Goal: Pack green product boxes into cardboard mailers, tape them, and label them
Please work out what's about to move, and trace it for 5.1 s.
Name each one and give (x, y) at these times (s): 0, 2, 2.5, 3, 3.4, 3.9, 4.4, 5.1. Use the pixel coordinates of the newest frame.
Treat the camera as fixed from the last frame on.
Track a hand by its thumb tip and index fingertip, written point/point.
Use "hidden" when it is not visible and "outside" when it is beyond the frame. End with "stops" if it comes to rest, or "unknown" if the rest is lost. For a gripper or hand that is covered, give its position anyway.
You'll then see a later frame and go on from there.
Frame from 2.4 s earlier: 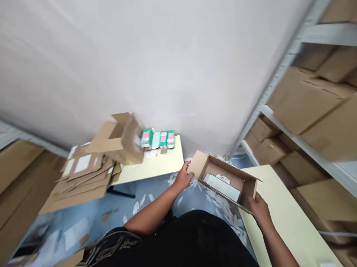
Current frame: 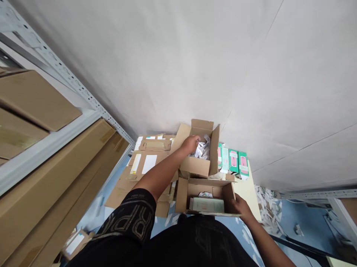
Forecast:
small cardboard mailer box: (206, 198) outside outside outside outside outside outside outside
crumpled white filler paper: (199, 147) outside outside outside outside outside outside hidden
left hand: (197, 143)/(201, 142) (301, 261)/(290, 249) outside outside outside outside outside outside
right hand: (232, 199)/(229, 195) outside outside outside outside outside outside outside

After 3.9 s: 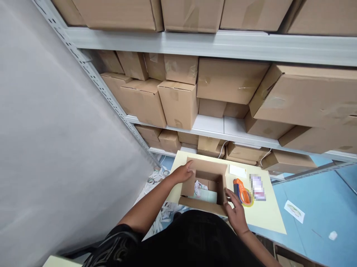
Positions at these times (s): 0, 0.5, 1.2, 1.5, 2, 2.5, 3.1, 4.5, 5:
orange and blue tape dispenser: (242, 192) (242, 192) (240, 190) (242, 189) (212, 182) (202, 180) (209, 185) (243, 193) (239, 192)
left hand: (193, 172)/(194, 161) (186, 167)/(186, 163) (191, 184)/(194, 179) (193, 186)/(197, 183) (189, 177)/(194, 181) (187, 174)/(189, 180) (182, 177)/(184, 179) (192, 171)/(193, 165) (192, 172)/(192, 165)
right hand: (226, 202)/(224, 189) (220, 198)/(219, 189) (235, 194)/(237, 193) (241, 195)/(242, 197) (213, 178)/(219, 187) (200, 176)/(207, 184) (207, 179)/(215, 187) (243, 184)/(252, 192) unknown

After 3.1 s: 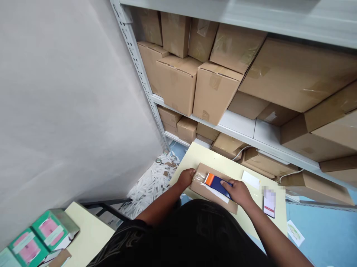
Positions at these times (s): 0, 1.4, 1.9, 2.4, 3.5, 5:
small cardboard mailer box: (214, 190) (214, 185) (214, 185) (214, 186) (212, 182) (211, 179)
orange and blue tape dispenser: (218, 185) (258, 204) (252, 202) (248, 200) hidden (241, 230)
left hand: (194, 171)/(195, 173) (206, 168)/(207, 162) (206, 168)/(207, 161) (193, 171)/(193, 161) (204, 161)/(199, 162) (244, 196)/(240, 191)
right hand: (222, 181)/(228, 192) (258, 196)/(266, 207) unknown

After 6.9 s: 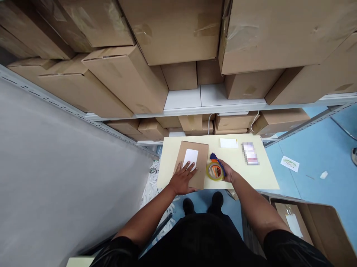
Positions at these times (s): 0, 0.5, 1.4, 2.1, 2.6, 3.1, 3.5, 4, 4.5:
orange and blue tape dispenser: (216, 168) (215, 195) (217, 190) (221, 176) (223, 186) (230, 206) (222, 195) (244, 198) hidden
left hand: (197, 191)/(198, 169) (210, 182)/(203, 164) (214, 179)/(208, 161) (202, 185)/(199, 167) (205, 195)/(208, 176) (204, 187)/(207, 171) (204, 188)/(208, 172) (202, 189)/(207, 172) (195, 190)/(199, 175)
right hand: (218, 161)/(213, 167) (220, 184)/(213, 190) (223, 183)/(213, 186) (225, 169)/(218, 174) (223, 174)/(217, 180) (230, 190)/(225, 197) (213, 183)/(220, 187) (246, 185)/(240, 191) unknown

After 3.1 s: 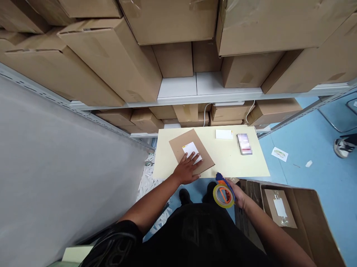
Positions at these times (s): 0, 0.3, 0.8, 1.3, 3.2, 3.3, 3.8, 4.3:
orange and blue tape dispenser: (224, 192) (217, 183) (237, 185) hidden (189, 84) stops
left hand: (199, 176)/(203, 160) (199, 177)/(203, 161) (198, 178)/(203, 161) (191, 179)/(195, 165) (173, 144)/(175, 148) (171, 146)/(173, 148) (169, 166)/(168, 161) (170, 166)/(170, 159)
right hand: (224, 177)/(219, 185) (208, 172)/(214, 175) (239, 172)/(234, 178) unknown

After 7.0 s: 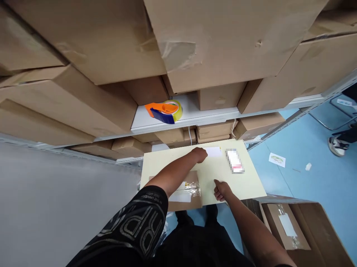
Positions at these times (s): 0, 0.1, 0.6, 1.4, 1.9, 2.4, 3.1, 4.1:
white shipping label: (212, 152) (212, 152) (215, 151) (215, 150) (213, 150) (219, 150) (202, 154) (189, 160)
left hand: (204, 162)/(205, 160) (204, 161)/(206, 159) (205, 156)/(208, 155) (210, 157)/(207, 156) (220, 155)/(220, 152) (219, 153)/(218, 152) (197, 151)/(197, 152) (185, 161)/(184, 160)
right hand: (213, 178)/(215, 189) (213, 178)/(214, 189) (214, 178)/(214, 190) (214, 178)/(214, 190) (214, 178)/(213, 190) (214, 178)/(214, 190) (213, 173)/(212, 177) (209, 158)/(206, 150)

